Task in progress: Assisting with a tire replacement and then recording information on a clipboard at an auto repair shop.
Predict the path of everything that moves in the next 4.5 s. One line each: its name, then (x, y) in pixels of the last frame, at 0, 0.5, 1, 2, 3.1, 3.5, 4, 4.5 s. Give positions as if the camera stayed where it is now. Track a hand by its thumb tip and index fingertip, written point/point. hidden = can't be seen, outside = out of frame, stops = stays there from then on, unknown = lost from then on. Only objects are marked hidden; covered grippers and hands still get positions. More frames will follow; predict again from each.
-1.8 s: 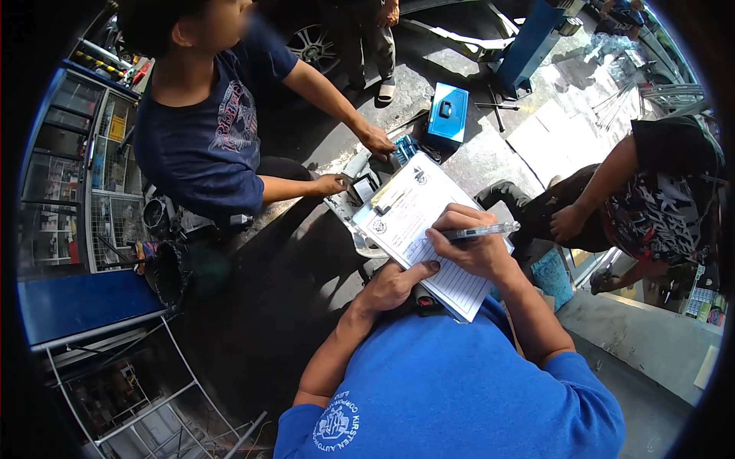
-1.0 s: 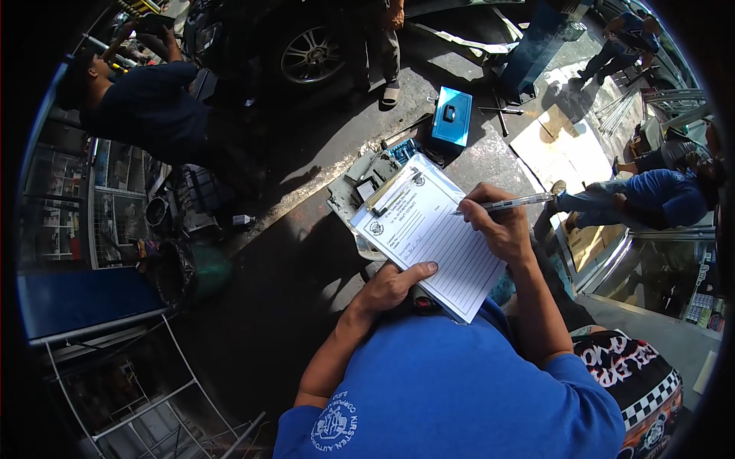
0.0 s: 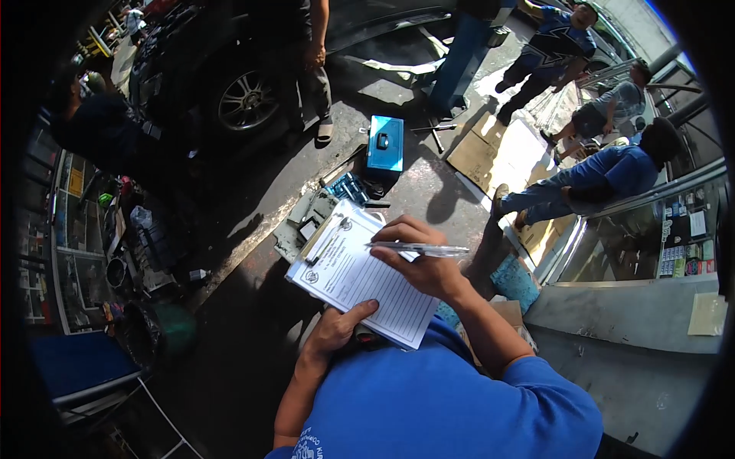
clear ballpoint pen: (418, 248) (382, 280) (411, 286) (409, 289) (412, 285) (413, 284) (413, 286) (416, 277)
left hand: (373, 302)/(379, 283) (357, 300)/(367, 288) (377, 304)/(385, 283) stops
right hand: (377, 255)/(379, 242) (346, 298)/(350, 293) (367, 298)/(372, 293) (367, 297)/(371, 292) (367, 292)/(375, 288) (368, 290)/(373, 287) (371, 289)/(376, 284) (374, 282)/(379, 279)

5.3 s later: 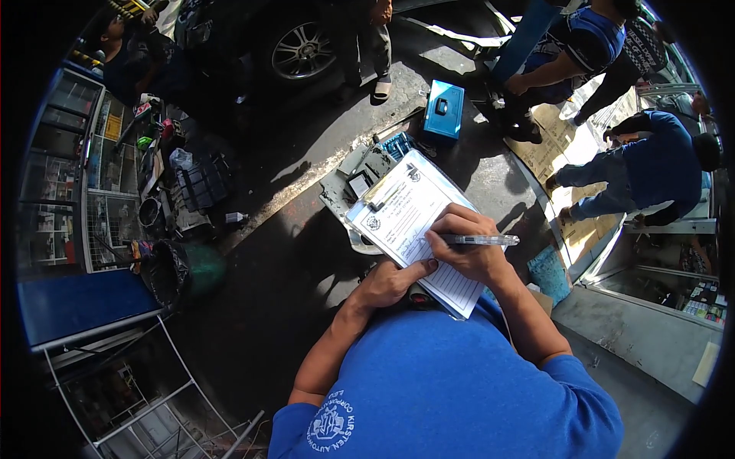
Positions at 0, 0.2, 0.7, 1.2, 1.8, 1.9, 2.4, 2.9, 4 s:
clear ballpoint pen: (475, 240) (474, 239) (475, 235) (488, 215) (481, 215) (481, 214) (476, 217) (474, 220) (484, 204)
right hand: (432, 237)/(438, 235) (430, 237)/(438, 234) (433, 232)/(438, 229) (446, 213)/(452, 213) (441, 218)/(445, 217) (442, 218)/(446, 217) (435, 222)/(442, 221) (434, 224)/(440, 223) (445, 202)/(450, 206)

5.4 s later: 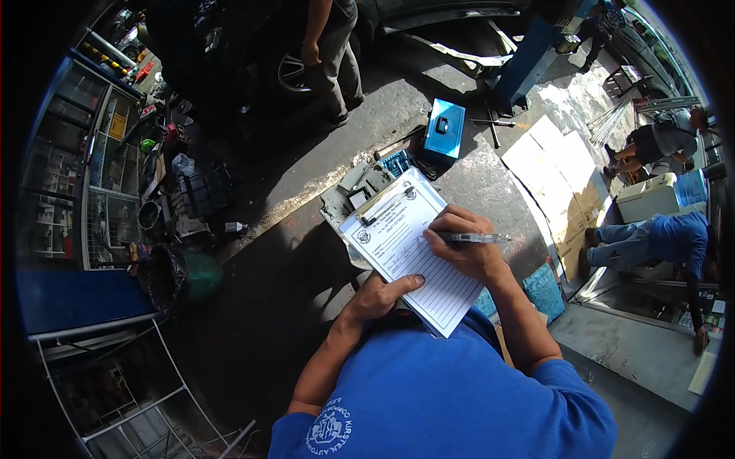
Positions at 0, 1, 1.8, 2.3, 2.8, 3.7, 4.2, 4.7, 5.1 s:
clear ballpoint pen: (467, 238) (465, 241) (468, 243) (471, 241) (469, 241) (495, 218) (497, 221) (506, 213) (502, 218)
right hand: (429, 237)/(435, 234) (429, 238)/(436, 235) (431, 243)/(435, 239) (432, 240)/(438, 236) (433, 239)/(439, 236) (465, 203)/(457, 199) (475, 200)/(464, 186) (495, 194)/(489, 160) (499, 209)/(499, 158)

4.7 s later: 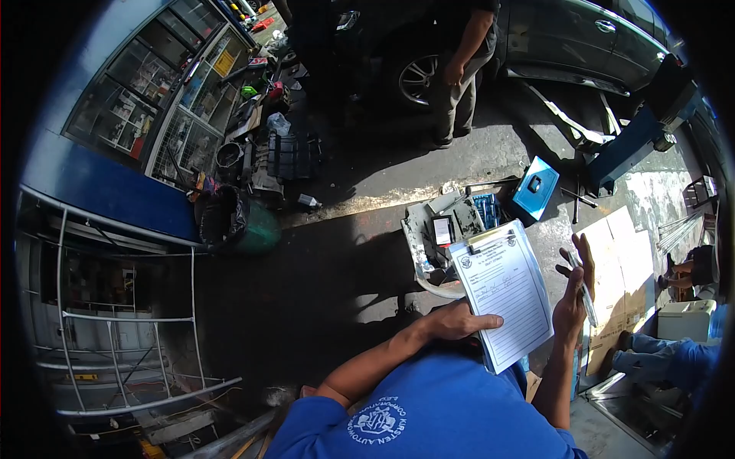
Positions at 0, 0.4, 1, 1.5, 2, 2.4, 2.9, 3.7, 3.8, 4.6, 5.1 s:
clipboard with white forms: (504, 294) (505, 294) (496, 281) (498, 285) (497, 286) (498, 286) (496, 285) stops
clear ballpoint pen: (582, 287) (580, 289) (553, 304) (531, 307) (523, 311) (526, 312) (526, 316) (530, 312) (530, 312) (531, 309) (541, 304)
left hand: (501, 323)/(512, 303) (502, 325)/(512, 308) (495, 313)/(506, 297) (495, 316)/(506, 299) (492, 319)/(504, 303) (487, 325)/(503, 307) (488, 326)/(502, 308) (487, 322)/(499, 310) (488, 322)/(500, 310) (489, 319)/(502, 304) (495, 313)/(506, 297)
right hand: (582, 268)/(584, 237) (584, 281)/(594, 238) (542, 294)/(517, 283) (493, 302)/(499, 301) (488, 305)/(495, 301) (491, 301)/(498, 300) (491, 301)/(500, 300) (498, 298)/(504, 297) (498, 297)/(504, 296) (501, 291)/(506, 290) (510, 293)/(513, 290)

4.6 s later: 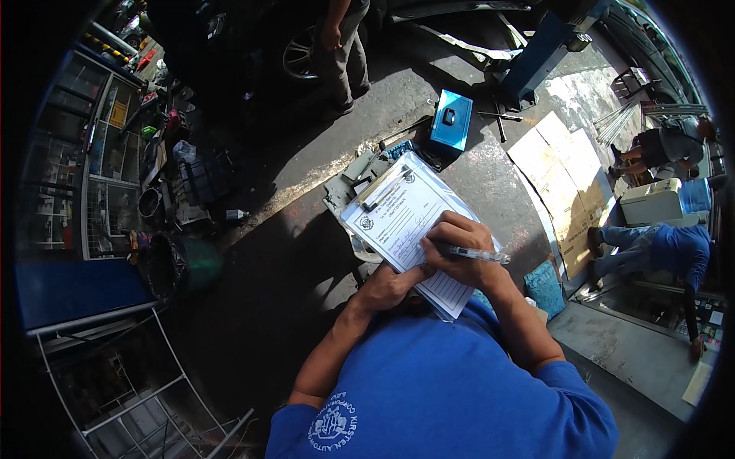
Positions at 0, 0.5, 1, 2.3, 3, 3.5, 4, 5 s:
right hand: (428, 243)/(434, 240) (437, 243)/(440, 238) (421, 263)/(426, 257) (422, 260)/(426, 253) (424, 258)/(430, 253) (430, 251)/(438, 248) stops

